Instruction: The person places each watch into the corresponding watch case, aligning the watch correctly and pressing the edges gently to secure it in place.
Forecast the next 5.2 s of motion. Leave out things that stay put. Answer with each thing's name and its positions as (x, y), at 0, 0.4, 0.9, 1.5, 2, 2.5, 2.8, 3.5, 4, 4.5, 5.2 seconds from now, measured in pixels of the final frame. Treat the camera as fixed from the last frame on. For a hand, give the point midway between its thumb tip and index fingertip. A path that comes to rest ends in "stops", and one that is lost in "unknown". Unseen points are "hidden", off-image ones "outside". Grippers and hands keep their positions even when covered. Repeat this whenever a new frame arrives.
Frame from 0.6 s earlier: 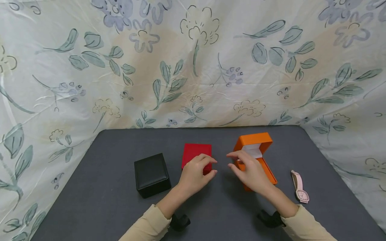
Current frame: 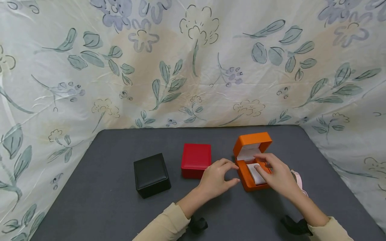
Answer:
pink wristwatch: (300, 185) (300, 185) (300, 185) (300, 185) (300, 190) (300, 189) (298, 188) (298, 187) (297, 182) (289, 180) (274, 180)
white watch cushion: (255, 174) (255, 174) (255, 174) (258, 173) (258, 173) (259, 172) (260, 171) (261, 169) (261, 170) (256, 174) (242, 179)
left hand: (240, 176) (249, 172) (257, 171) (259, 173) (259, 174) (259, 174) (261, 172) (262, 170) (263, 169) (257, 174) (244, 180)
right hand: (257, 163) (273, 169) (292, 174) (307, 186) (305, 190) (304, 192) (303, 193) (302, 191) (300, 185) (291, 184) (274, 182)

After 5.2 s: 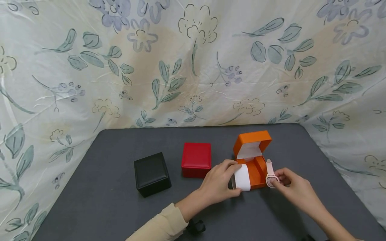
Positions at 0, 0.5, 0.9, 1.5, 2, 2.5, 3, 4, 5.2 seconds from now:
pink wristwatch: (271, 177) (253, 173) (239, 170) (223, 166) (219, 167) (217, 167) (216, 167) (214, 169) (210, 169)
white watch cushion: (241, 177) (226, 174) (221, 175) (210, 173) (211, 173) (210, 173) (209, 171) (206, 170) (202, 168)
left hand: (243, 178) (228, 176) (223, 177) (213, 176) (213, 175) (211, 174) (209, 173) (205, 172) (201, 170)
right hand: (274, 180) (256, 175) (242, 172) (225, 167) (221, 168) (219, 168) (218, 169) (215, 172) (213, 174)

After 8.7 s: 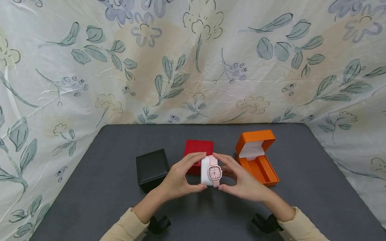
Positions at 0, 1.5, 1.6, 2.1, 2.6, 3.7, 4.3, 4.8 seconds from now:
pink wristwatch: (215, 171) (214, 171) (214, 171) (213, 171) (214, 171) (213, 171) (217, 175) (224, 175)
white watch cushion: (209, 171) (212, 171) (211, 171) (211, 171) hidden (213, 171) (216, 176) (223, 177)
right hand: (217, 171) (213, 168) (213, 169) (212, 169) (213, 168) (219, 171) (221, 177) (227, 177)

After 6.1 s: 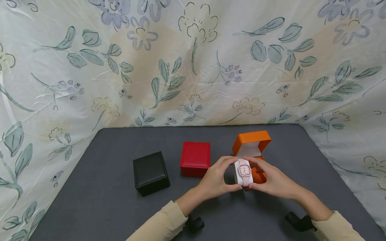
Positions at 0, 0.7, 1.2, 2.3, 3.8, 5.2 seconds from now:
pink wristwatch: (244, 171) (254, 166) (259, 166) stops
white watch cushion: (243, 173) (252, 168) (257, 169) (257, 172) (257, 168) (257, 168)
left hand: (241, 174) (251, 168) (256, 168) (257, 171) (255, 168) (242, 142)
right hand: (248, 172) (257, 166) (261, 168) (261, 170) (263, 165) (272, 137)

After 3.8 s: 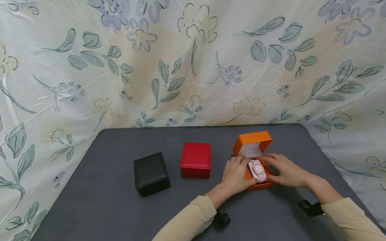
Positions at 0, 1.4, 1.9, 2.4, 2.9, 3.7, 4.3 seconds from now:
left hand: (255, 170) (241, 144) (243, 137) (244, 138) (245, 140) (248, 146) (251, 152)
right hand: (263, 168) (273, 139) (269, 133) (267, 133) (267, 136) (269, 142) (272, 149)

